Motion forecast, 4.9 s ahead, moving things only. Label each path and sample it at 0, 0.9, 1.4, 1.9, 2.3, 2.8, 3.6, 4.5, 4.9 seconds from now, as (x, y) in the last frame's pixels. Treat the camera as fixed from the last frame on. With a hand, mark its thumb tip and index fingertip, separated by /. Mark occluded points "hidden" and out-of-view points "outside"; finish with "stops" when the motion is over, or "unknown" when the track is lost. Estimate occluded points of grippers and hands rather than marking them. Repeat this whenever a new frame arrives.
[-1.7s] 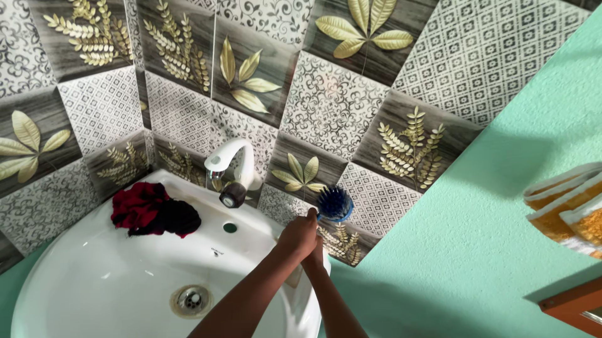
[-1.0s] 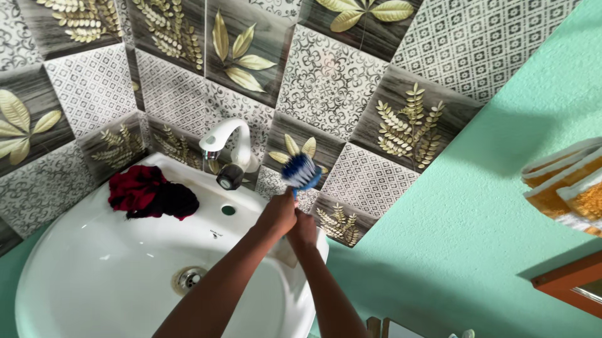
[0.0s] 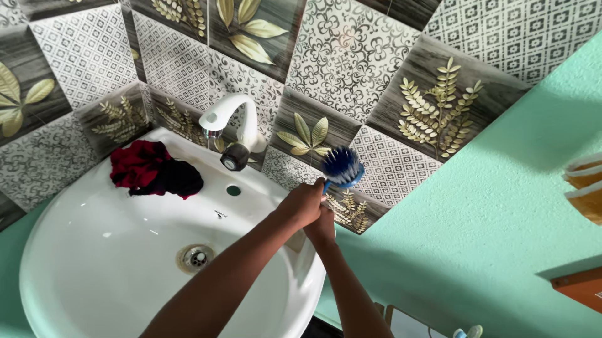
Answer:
blue scrub brush with handle: (340, 174) (325, 166) (330, 174) (329, 174) (332, 167) (328, 180) (330, 177) (342, 187) (340, 179)
left hand: (318, 202)/(318, 191) (307, 193)/(308, 181) (306, 193)/(310, 179) (307, 196)/(310, 184) (309, 195)/(313, 176) (306, 200)/(308, 191) (309, 197)/(311, 187) (316, 204)/(316, 192) (313, 202)/(315, 188)
right hand: (304, 211)/(308, 208) (294, 201)/(301, 197) (293, 196)/(300, 192) (292, 199)/(297, 200) (294, 201)/(298, 199) (293, 197)/(296, 193) (293, 202)/(298, 198) (292, 205)/(300, 204) (290, 209)/(298, 202)

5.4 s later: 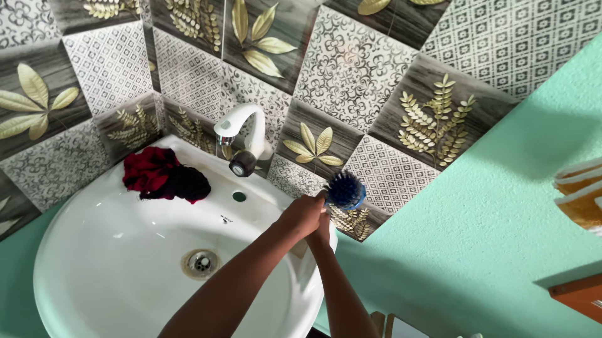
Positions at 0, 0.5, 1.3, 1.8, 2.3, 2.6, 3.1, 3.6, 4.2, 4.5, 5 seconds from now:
blue scrub brush with handle: (342, 193) (345, 191) (342, 190) (341, 186) (346, 197) (351, 185) (348, 193) (321, 179) (343, 205) (348, 206) (332, 198)
left hand: (316, 212)/(320, 197) (320, 209)/(324, 197) (317, 205)/(317, 198) (323, 207)/(324, 192) (321, 206)/(320, 197) (321, 208)/(325, 193) (323, 208)/(328, 191) (321, 199)/(316, 194) (325, 219)/(322, 219) (331, 221)/(326, 221) (321, 217)/(318, 219)
right hand: (300, 218)/(307, 217) (308, 219)/(315, 212) (299, 209)/(307, 204) (308, 216)/(313, 214) (301, 205)/(312, 199) (296, 216)/(303, 204) (298, 208)/(307, 203) (312, 210)/(318, 210) (316, 219)/(320, 211) (317, 220)/(322, 210) (313, 217)/(316, 202)

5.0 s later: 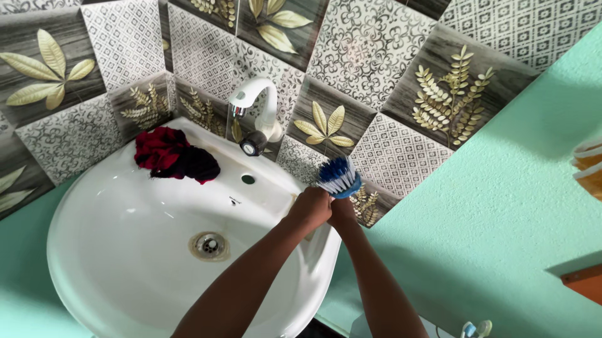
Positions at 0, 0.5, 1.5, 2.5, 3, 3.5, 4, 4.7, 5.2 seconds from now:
blue scrub brush with handle: (340, 183) (342, 173) (334, 196) (302, 208) (299, 220) (297, 193) (301, 233) (319, 221) (309, 211)
left hand: (330, 199)/(327, 201) (336, 193)/(331, 188) (321, 207)/(319, 210) (292, 242)/(314, 232) (301, 254)/(306, 257) (307, 227)/(310, 209) (310, 266)/(311, 266) (324, 249)/(321, 246) (312, 245)/(310, 240)
right hand: (320, 204)/(324, 189) (321, 202)/(328, 200) (319, 218)/(323, 218) (301, 251)/(311, 237) (309, 266)/(308, 255) (317, 244)/(317, 225) (319, 281)/(317, 279) (330, 269)/(333, 251) (326, 270)/(327, 254)

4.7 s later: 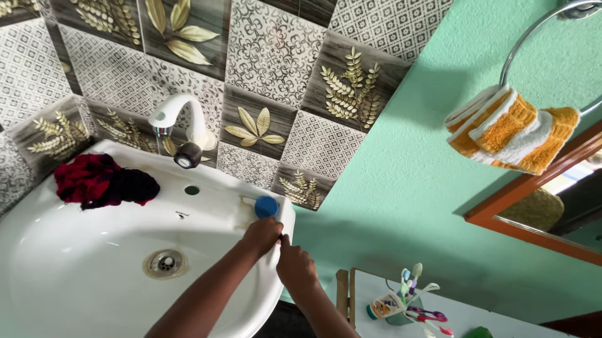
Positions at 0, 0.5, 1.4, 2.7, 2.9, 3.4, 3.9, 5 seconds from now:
blue scrub brush with handle: (269, 214) (256, 208) (238, 234) (256, 207) (256, 209) (210, 202) (176, 214) (178, 220)
left hand: (279, 238)/(276, 236) (265, 238)/(262, 234) (248, 261)/(246, 255) (251, 244)/(262, 222) (260, 238)/(265, 227) (224, 248)/(227, 227) (199, 212)/(192, 216) (192, 227)/(190, 224)
right hand: (286, 255)/(287, 238) (281, 256)/(279, 242) (261, 284)/(264, 261) (253, 258)/(266, 241) (251, 253)/(256, 244) (229, 244)/(231, 228) (252, 216)/(246, 202) (230, 207)/(230, 204)

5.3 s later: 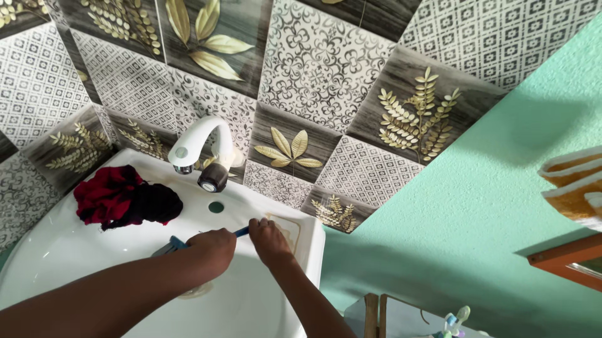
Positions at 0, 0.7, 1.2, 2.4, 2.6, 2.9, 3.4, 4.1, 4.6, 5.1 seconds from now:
blue scrub brush with handle: (207, 242) (213, 254) (208, 218) (240, 208) (265, 195) (254, 185) (298, 169) (291, 174) (309, 173) (305, 163)
left hand: (218, 257)/(216, 248) (243, 258)/(233, 261) (225, 223)/(225, 226) (256, 239)/(259, 235) (263, 252)/(261, 245) (265, 214)/(257, 213) (305, 181)/(302, 175) (301, 179)/(301, 169) (317, 181)/(315, 181) (312, 173)/(311, 170)
right hand: (261, 233)/(260, 229) (270, 254)/(273, 239) (248, 223)/(248, 218) (263, 245)/(274, 235) (269, 231)/(277, 227) (261, 219)/(268, 224) (276, 206)/(280, 194) (274, 202)/(279, 192) (280, 204)/(287, 183) (278, 205)/(287, 189)

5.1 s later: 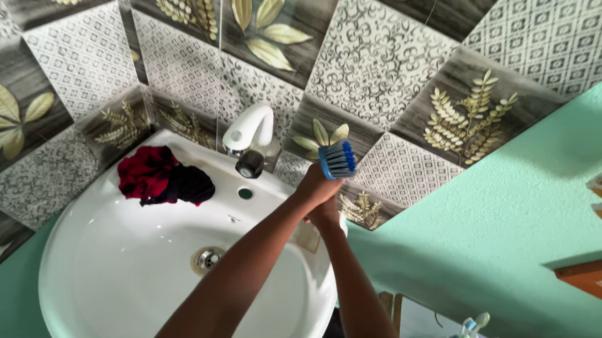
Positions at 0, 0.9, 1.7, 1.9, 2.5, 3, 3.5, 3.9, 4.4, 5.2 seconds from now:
blue scrub brush with handle: (334, 165) (341, 174) (349, 175) (341, 181) (338, 188) (318, 200) (290, 202) (247, 211) (253, 214) (258, 209)
left hand: (342, 175)/(340, 173) (347, 182)/(345, 181) (347, 187)/(346, 187) (342, 193)/(341, 193) (341, 197)/(341, 195) (327, 208)/(333, 206) (297, 209)/(300, 199) (270, 207)/(272, 211) (273, 211)/(271, 213) (282, 209)/(279, 214)
right hand: (304, 204)/(313, 189) (306, 212)/(316, 188) (300, 212)/(309, 194) (301, 211)/(310, 193) (300, 209)/(311, 195) (299, 217)/(305, 205) (287, 214)/(290, 212) (286, 215)/(288, 213) (282, 212)/(286, 212) (294, 218)/(297, 214)

